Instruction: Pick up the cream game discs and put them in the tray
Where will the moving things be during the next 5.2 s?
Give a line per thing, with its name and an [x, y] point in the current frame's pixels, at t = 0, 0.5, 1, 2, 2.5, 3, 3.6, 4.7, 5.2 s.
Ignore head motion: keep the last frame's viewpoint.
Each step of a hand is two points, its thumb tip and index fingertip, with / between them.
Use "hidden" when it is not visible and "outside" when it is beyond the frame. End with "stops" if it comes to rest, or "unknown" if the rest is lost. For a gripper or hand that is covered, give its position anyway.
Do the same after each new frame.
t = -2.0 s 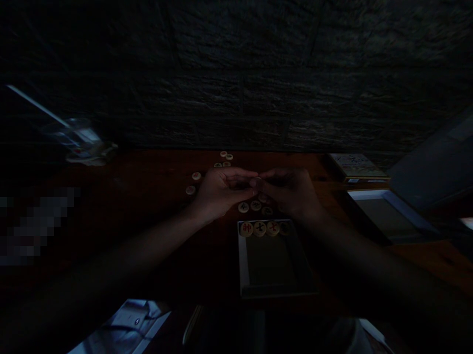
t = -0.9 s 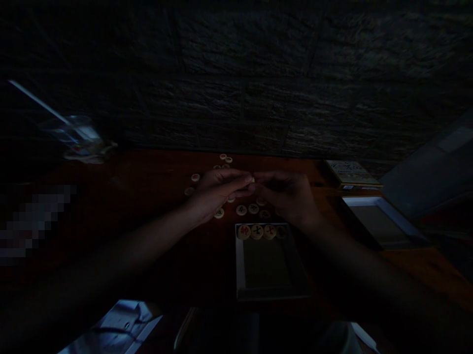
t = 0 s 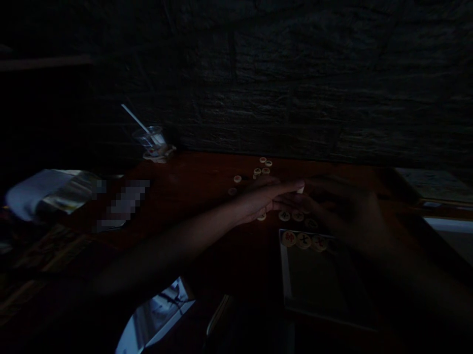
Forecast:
left hand: [308, 184]/[307, 193] [306, 186]/[307, 198] [309, 191]/[309, 199] [307, 188]/[306, 198] [307, 189]/[306, 196] [307, 188]/[308, 198] [307, 191]/[309, 193] [309, 194]/[309, 180] [309, 195]/[311, 184]
right hand: [302, 200]/[296, 183] [299, 201]/[294, 182] [297, 201]/[294, 184] [300, 200]/[294, 181] [299, 200]/[294, 183] [299, 200]/[294, 183] [300, 201]/[295, 183] [303, 186]/[300, 196] [298, 191]/[298, 195]

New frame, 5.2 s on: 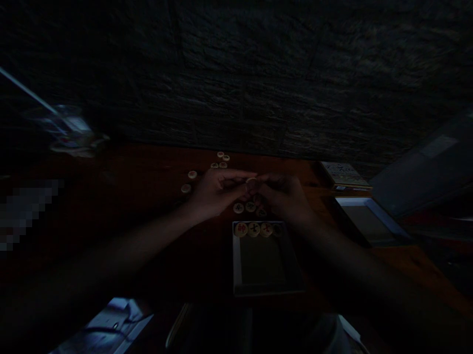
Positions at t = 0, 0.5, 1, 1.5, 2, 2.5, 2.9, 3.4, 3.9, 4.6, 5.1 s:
cream game disc with dark character: [251, 183] [252, 183] [252, 183] [252, 185] [251, 182] [249, 177] [252, 179] [253, 186] [259, 191] [281, 228] [281, 228]
left hand: [256, 187]/[259, 177] [257, 192]/[261, 182] [258, 193]/[258, 175] [254, 185]/[261, 178] [258, 195]/[259, 176] [254, 185]/[255, 172] [252, 175]/[256, 184] [252, 173]/[250, 191] [257, 182]/[256, 196] [255, 185]/[257, 194] [254, 186]/[257, 194]
right hand: [247, 183]/[248, 187] [248, 183]/[251, 191] [248, 184]/[249, 184] [248, 185]/[250, 188] [248, 185]/[248, 184] [254, 180]/[249, 177] [251, 187]/[247, 174] [252, 195]/[248, 184] [260, 199]/[253, 190] [288, 235]/[278, 229] [286, 232]/[273, 228]

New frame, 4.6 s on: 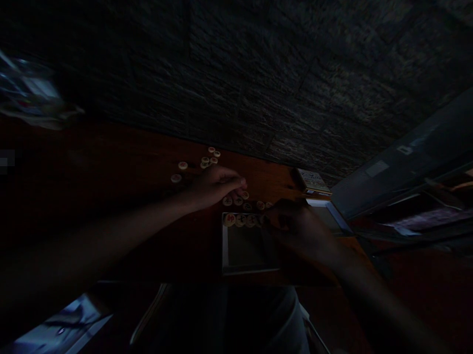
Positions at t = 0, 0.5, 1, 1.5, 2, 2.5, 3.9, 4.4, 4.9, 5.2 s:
cream game disc with red character: [211, 149] [211, 149] [211, 149] [211, 149] [211, 149] [211, 149] [211, 149] [205, 150] [195, 149] [229, 163]
left hand: [247, 181]/[246, 189] [245, 182]/[246, 189] [244, 182]/[246, 189] [232, 160]/[236, 169] [206, 122]/[211, 132] [211, 164]/[212, 168] [201, 146]/[209, 142] [207, 153]/[210, 154] [200, 152]/[204, 148] [234, 168]/[233, 163]
right hand: [269, 226]/[261, 220] [267, 224]/[256, 220] [267, 224]/[258, 222] [271, 189]/[268, 187] [257, 170]/[253, 171] [254, 173]/[251, 179] [258, 167]/[255, 176] [258, 165]/[256, 178] [257, 166]/[254, 180] [253, 166]/[249, 177]

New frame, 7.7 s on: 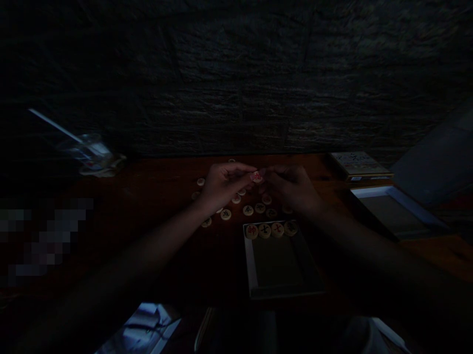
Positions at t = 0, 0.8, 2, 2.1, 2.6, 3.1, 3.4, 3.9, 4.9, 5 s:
left hand: [258, 176]/[258, 173] [258, 173]/[257, 169] [258, 173]/[257, 169] [260, 176]/[259, 171] [264, 185]/[262, 172] [258, 173]/[256, 169] [264, 185]/[262, 172] [259, 177]/[257, 165] [266, 188]/[262, 175] [266, 187]/[262, 174]
right hand: [257, 169]/[256, 181] [254, 173]/[254, 180] [255, 173]/[252, 177] [255, 174]/[253, 178] [254, 175]/[255, 181] [255, 172]/[254, 182] [253, 176]/[256, 182] stops

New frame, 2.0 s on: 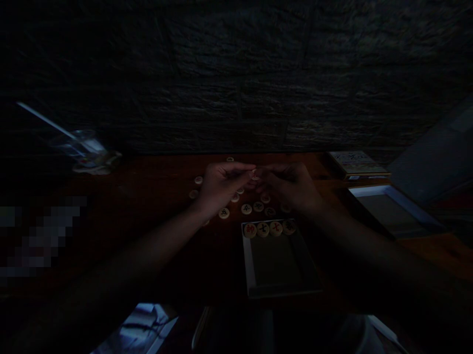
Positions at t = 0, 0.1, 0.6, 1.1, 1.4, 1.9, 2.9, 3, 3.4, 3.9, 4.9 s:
left hand: [257, 172]/[256, 167] [259, 174]/[258, 169] [262, 183]/[260, 170] [257, 171]/[255, 168] [263, 183]/[261, 170] [258, 175]/[256, 164] [265, 187]/[261, 173] [264, 186]/[261, 172] [255, 171]/[255, 164] [258, 172]/[256, 168] [256, 171]/[258, 178]
right hand: [254, 172]/[250, 175] [254, 173]/[251, 177] [253, 174]/[253, 180] [254, 170]/[252, 181] [252, 175]/[255, 181] [254, 176]/[253, 172] [251, 178]/[257, 179] [251, 177]/[257, 179] [253, 175]/[252, 173] [254, 181]/[253, 172] [256, 183]/[247, 167]

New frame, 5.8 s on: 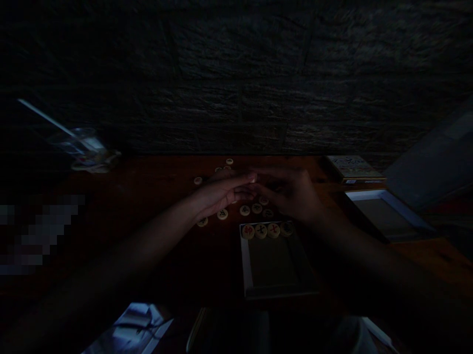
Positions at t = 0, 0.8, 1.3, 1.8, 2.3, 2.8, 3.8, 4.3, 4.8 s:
left hand: [256, 175]/[258, 180] [257, 178]/[261, 179] [256, 181]/[259, 176] [256, 181]/[259, 176] [256, 175]/[258, 175] [255, 175]/[257, 176] [257, 175]/[259, 175] [258, 180]/[257, 169] [260, 184]/[260, 171]
right hand: [253, 186]/[248, 171] [252, 188]/[247, 173] [256, 186]/[247, 171] [255, 186]/[246, 171] [257, 184]/[247, 170] [254, 185]/[248, 172] [256, 184]/[251, 172] [252, 179]/[252, 169] [250, 177]/[253, 179]

